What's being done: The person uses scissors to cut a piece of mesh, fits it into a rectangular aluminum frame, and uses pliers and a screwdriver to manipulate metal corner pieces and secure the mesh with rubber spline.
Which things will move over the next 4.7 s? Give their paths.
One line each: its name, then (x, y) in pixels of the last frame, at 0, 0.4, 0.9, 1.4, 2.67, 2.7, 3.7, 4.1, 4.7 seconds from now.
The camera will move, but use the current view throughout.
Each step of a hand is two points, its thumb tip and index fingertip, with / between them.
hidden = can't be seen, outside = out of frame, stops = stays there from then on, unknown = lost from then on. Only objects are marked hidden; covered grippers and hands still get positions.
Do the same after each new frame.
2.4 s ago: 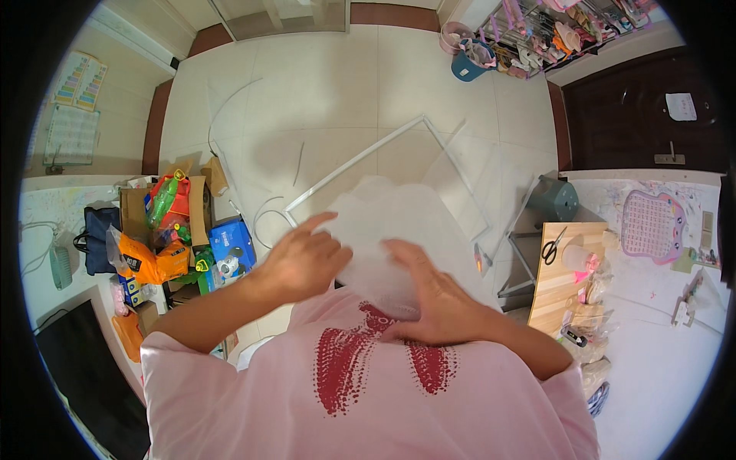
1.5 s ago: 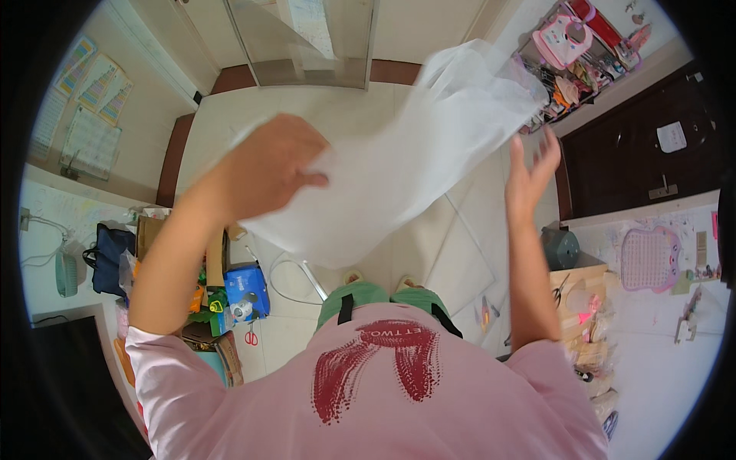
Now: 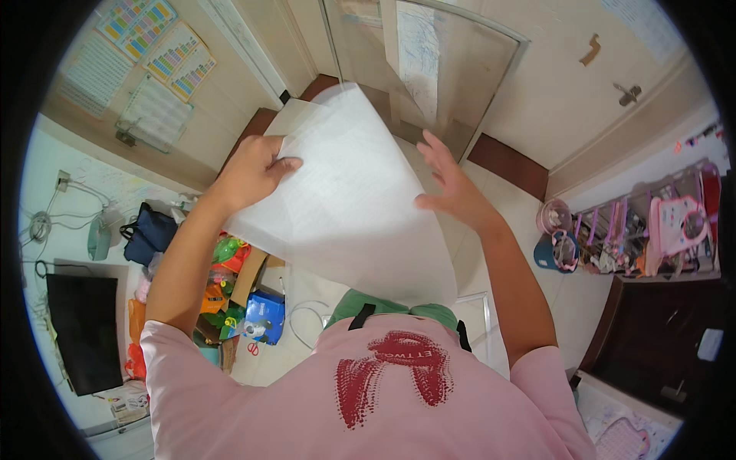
white folded mesh bundle: (351, 201) (367, 124) (326, 93) (246, 122) (246, 114) stops
left hand: (291, 168)/(284, 163) (265, 43)/(250, 13) (315, 68)/(300, 55) (230, 78)/(219, 84) (224, 89)/(228, 93) (224, 91)/(230, 94) (273, 180)/(290, 171) (318, 239)/(332, 226) (480, 302)/(487, 290)
right hand: (414, 191)/(418, 145) (364, 59)/(370, 56) (309, 23)/(310, 20) (232, 34)/(229, 34) (230, 81)/(234, 81) (231, 83)/(235, 84) (157, 87)/(158, 97) (279, 268)/(258, 256) (440, 316)/(431, 307)

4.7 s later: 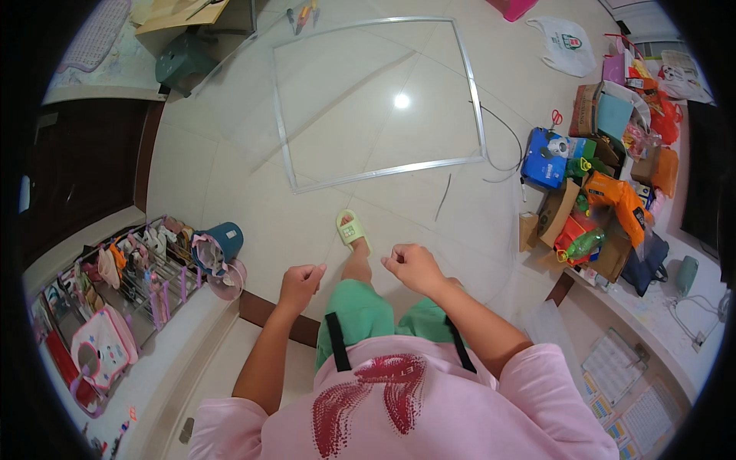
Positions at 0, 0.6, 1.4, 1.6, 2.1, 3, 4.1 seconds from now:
translucent mesh sheet: (293, 86) (293, 86) (293, 86) (293, 86) (294, 56) (297, 80) (323, 86)
rectangular aluminum frame: (377, 101) (377, 101) (367, 94) (366, 97) (368, 101) (399, 124) (399, 124)
left hand: (326, 269)/(319, 286) (322, 191)/(324, 188) (362, 135)/(372, 123) (330, 121)/(328, 100) (276, 85)/(281, 77) (277, 127)/(282, 119) (280, 123)/(283, 107)
right hand: (385, 261)/(399, 272) (411, 183)/(414, 191) (420, 142)/(419, 153) (417, 154)/(424, 157) (389, 163)/(392, 163) (332, 81)/(332, 79) (398, 57)/(398, 60)

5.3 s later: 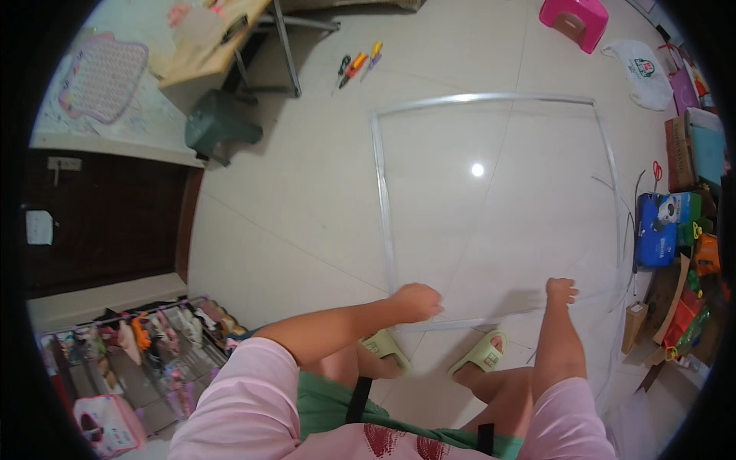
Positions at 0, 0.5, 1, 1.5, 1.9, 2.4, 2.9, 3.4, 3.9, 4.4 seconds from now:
translucent mesh sheet: (500, 219) (521, 211) (490, 164) (458, 158) (483, 153) (462, 136) (450, 138) (450, 138) (450, 138) (500, 169)
rectangular aluminum frame: (500, 209) (500, 209) (500, 209) (500, 209) (500, 209) (500, 209) (500, 209) (500, 209) (485, 204) (519, 208)
red-handled pliers: (352, 70) (352, 70) (352, 70) (352, 70) (370, 63) (370, 72) (369, 79) (373, 108) (378, 145) (406, 211)
yellow screwdriver with black collar: (357, 64) (357, 64) (357, 64) (357, 64) (377, 53) (378, 69) (376, 130) stops
left hand: (440, 309)/(428, 309) (315, 251)/(310, 255) (333, 119)/(329, 126) (372, 67)/(368, 59) (377, 72)/(372, 59) (372, 78)/(372, 72) (373, 88)/(375, 74) (368, 117)/(381, 115) (422, 100)/(430, 94) (420, 105)/(421, 97)
right hand: (554, 285)/(572, 284) (546, 323)/(544, 322) (401, 141)/(402, 139) (392, 140)/(409, 126) (422, 130)/(425, 136) (406, 103)/(407, 110) (389, 128)/(393, 131) (369, 110)/(363, 110) (357, 148)/(365, 146) (402, 194)/(404, 205)

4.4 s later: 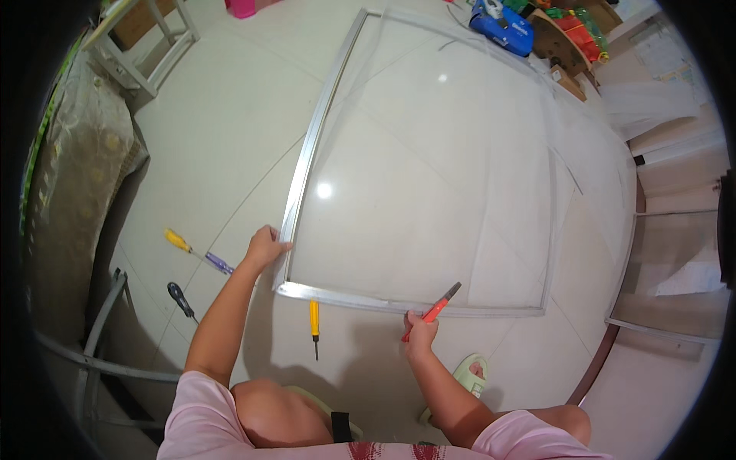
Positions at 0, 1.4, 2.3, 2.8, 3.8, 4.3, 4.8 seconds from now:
translucent mesh sheet: (443, 172) (413, 210) (435, 195) (441, 185) stops
rectangular aluminum frame: (425, 172) (417, 176) (431, 165) (442, 149) (443, 155) stops
red-handled pliers: (435, 309) (379, 349) (383, 330) (388, 323) (391, 322) (401, 324) (398, 331)
left hand: (287, 246)/(274, 240) (333, 285)/(322, 289) (353, 250)/(348, 254) (372, 246)/(361, 244) (380, 246)/(368, 245) (384, 245)/(372, 242) (377, 253)/(368, 244)
right hand: (409, 310)/(420, 310) (374, 364)/(379, 364) (378, 358)/(376, 344) (376, 354)/(379, 334) (377, 351)/(390, 333) (387, 353)/(396, 333) (387, 359)/(392, 344)

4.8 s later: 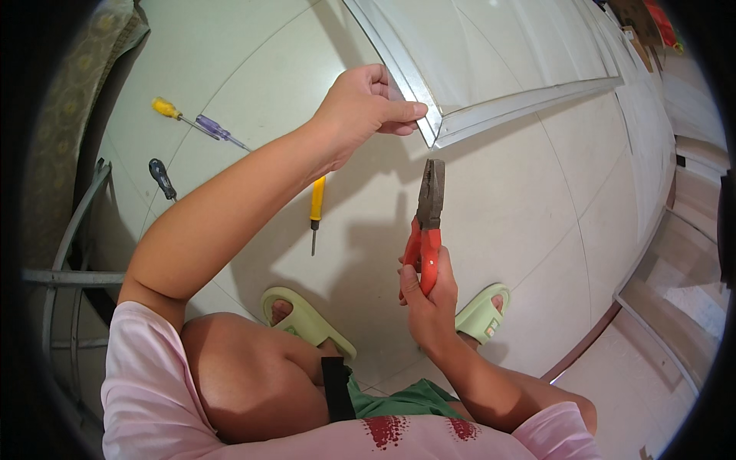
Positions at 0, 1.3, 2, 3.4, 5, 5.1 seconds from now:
translucent mesh sheet: (517, 48) (482, 37) (435, 24) (459, 49) stops
rectangular aluminum frame: (506, 40) (463, 26) (427, 20) (440, 43) stops
red-handled pliers: (428, 228) (381, 197) (373, 207) (366, 213) stops
yellow screwdriver with black collar: (316, 210) (316, 210) (316, 210) (378, 187) (373, 195) (372, 195)
black-handled screwdriver: (163, 181) (163, 181) (163, 181) (219, 188) (212, 173) (212, 173)
left hand: (422, 108)/(408, 98) (353, 124)/(350, 99) (354, 150)/(348, 116) (228, 201)/(213, 196) (353, 114)/(346, 135) (353, 114)/(347, 135)
right hand: (405, 266)/(415, 246) (380, 225)/(400, 211) (385, 243)/(398, 217) (374, 195)/(378, 183) (369, 170)/(358, 170) (370, 165)/(357, 166)

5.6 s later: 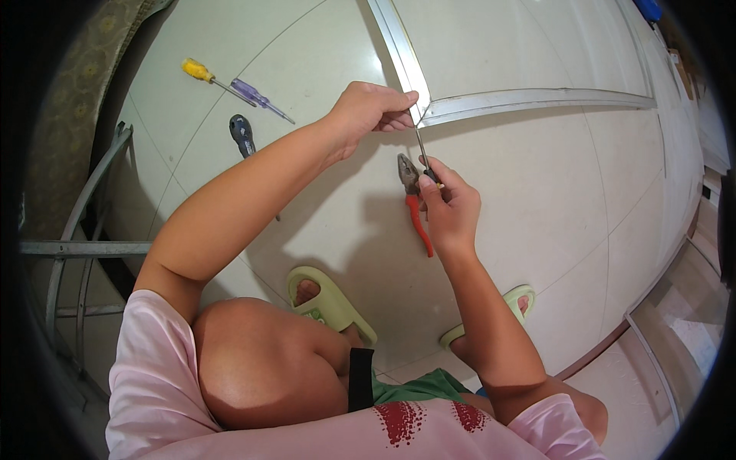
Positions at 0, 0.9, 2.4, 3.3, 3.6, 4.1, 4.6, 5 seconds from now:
translucent mesh sheet: (529, 48) (536, 52) (526, 58) (560, 89) (560, 90) (560, 87) (560, 89) (557, 84)
rectangular aluminum frame: (517, 37) (519, 40) (515, 47) (567, 75) (566, 77) (562, 72) (563, 74) (560, 68)
red-handled pliers: (414, 201) (414, 201) (431, 220) (483, 248) (484, 246) (479, 231) stops
yellow screwdriver with black collar: (431, 175) (440, 168) (464, 213) stops
left hand: (418, 95)/(410, 114) (422, 104)/(417, 120) (412, 119)/(410, 126) (509, 156)/(503, 171) (507, 157)/(500, 172) (505, 141)/(502, 158) (498, 143)/(496, 157) (494, 145)/(492, 158)
right hand: (423, 181)/(423, 162) (429, 171)/(433, 152) (409, 253)/(410, 233) (451, 286)/(463, 255) (454, 279)/(466, 263) (453, 249)/(466, 235) (456, 269)/(472, 235) (455, 269)/(467, 250)

